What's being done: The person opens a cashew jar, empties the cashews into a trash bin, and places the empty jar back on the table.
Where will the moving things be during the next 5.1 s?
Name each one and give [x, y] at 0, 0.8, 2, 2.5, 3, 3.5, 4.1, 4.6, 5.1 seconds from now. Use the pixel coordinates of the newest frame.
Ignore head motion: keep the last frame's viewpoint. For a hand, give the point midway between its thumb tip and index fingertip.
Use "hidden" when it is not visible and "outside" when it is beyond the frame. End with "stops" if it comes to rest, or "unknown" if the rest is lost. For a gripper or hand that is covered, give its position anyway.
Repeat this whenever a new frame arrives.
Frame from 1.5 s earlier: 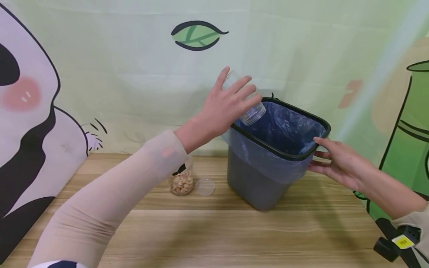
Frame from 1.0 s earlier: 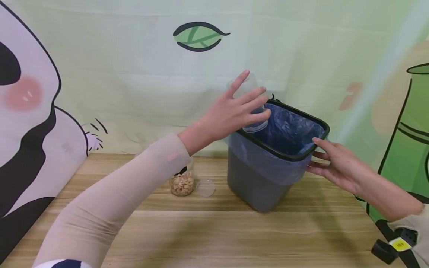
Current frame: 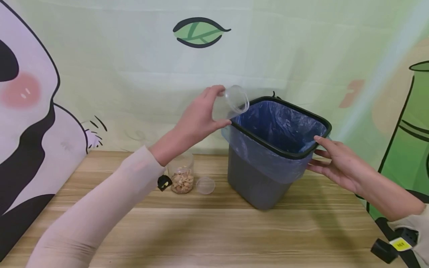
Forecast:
small clear plastic cup: [229, 103] [203, 139] [202, 185] [202, 188] [203, 183] [204, 185] [205, 191] stops
left hand: [224, 108] [205, 142] [202, 184] [202, 185] [204, 181] [204, 182] [194, 191] [169, 186] [166, 175]
right hand: [310, 137] [309, 137] [309, 137] [309, 137] [308, 137] [309, 137] [301, 151] [260, 212] [232, 211]

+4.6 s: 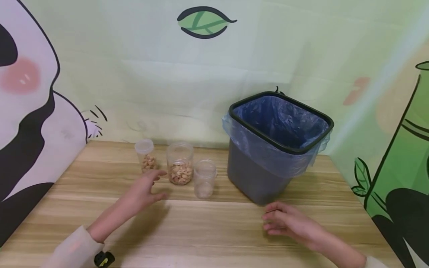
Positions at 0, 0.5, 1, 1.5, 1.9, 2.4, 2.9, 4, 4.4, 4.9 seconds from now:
wide clear cashew jar: [180, 164] [180, 164] [180, 164] [184, 163] [188, 164] [188, 163] [182, 160] [190, 163] [186, 163] [182, 170]
clear round jar lid: [180, 150] [180, 150] [180, 150] [177, 152] [177, 151] [174, 151] [166, 154] [166, 157] [168, 160] [170, 169]
left hand: [169, 179] [166, 167] [169, 164] [177, 160] [182, 159] [183, 159] [177, 163] [177, 164] [176, 167] [176, 170]
right hand: [259, 206] [231, 204] [200, 181] [180, 154] [176, 144] [174, 143] [166, 145] [163, 150] [169, 159] [171, 169]

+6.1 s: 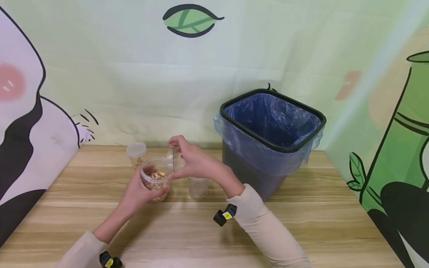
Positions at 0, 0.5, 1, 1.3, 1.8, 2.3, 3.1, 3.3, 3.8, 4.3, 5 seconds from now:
wide clear cashew jar: [156, 179] [152, 180] [149, 181] [142, 181] [132, 184] [131, 183] [135, 182] [135, 182] [136, 183] [137, 183] [140, 180]
clear round jar lid: [174, 159] [174, 162] [174, 168] [169, 174] [159, 188] [162, 189] hidden hidden hidden hidden [172, 177]
left hand: [163, 174] [159, 175] [156, 176] [152, 176] [141, 179] [140, 178] [143, 178] [144, 178] [144, 178] [145, 178] [149, 176]
right hand: [170, 159] [172, 162] [171, 167] [168, 174] [156, 182] [162, 181] [172, 173] [173, 171] [174, 168] [170, 159] [170, 143]

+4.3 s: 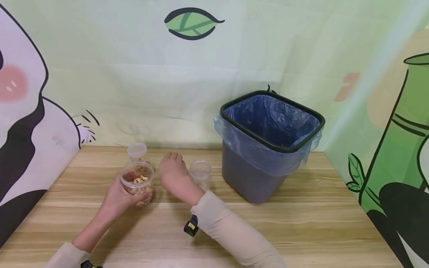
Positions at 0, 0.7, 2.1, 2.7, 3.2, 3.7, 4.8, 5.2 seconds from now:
wide clear cashew jar: [138, 183] [141, 180] [135, 166] [148, 155] [171, 142] [198, 123] [215, 93] [223, 93]
left hand: [146, 179] [150, 176] [146, 165] [156, 155] [177, 144] [199, 127] [211, 102] [217, 100]
right hand: [171, 160] [171, 143] [270, 128] [297, 139] [292, 133] [294, 130] [284, 133] [283, 131]

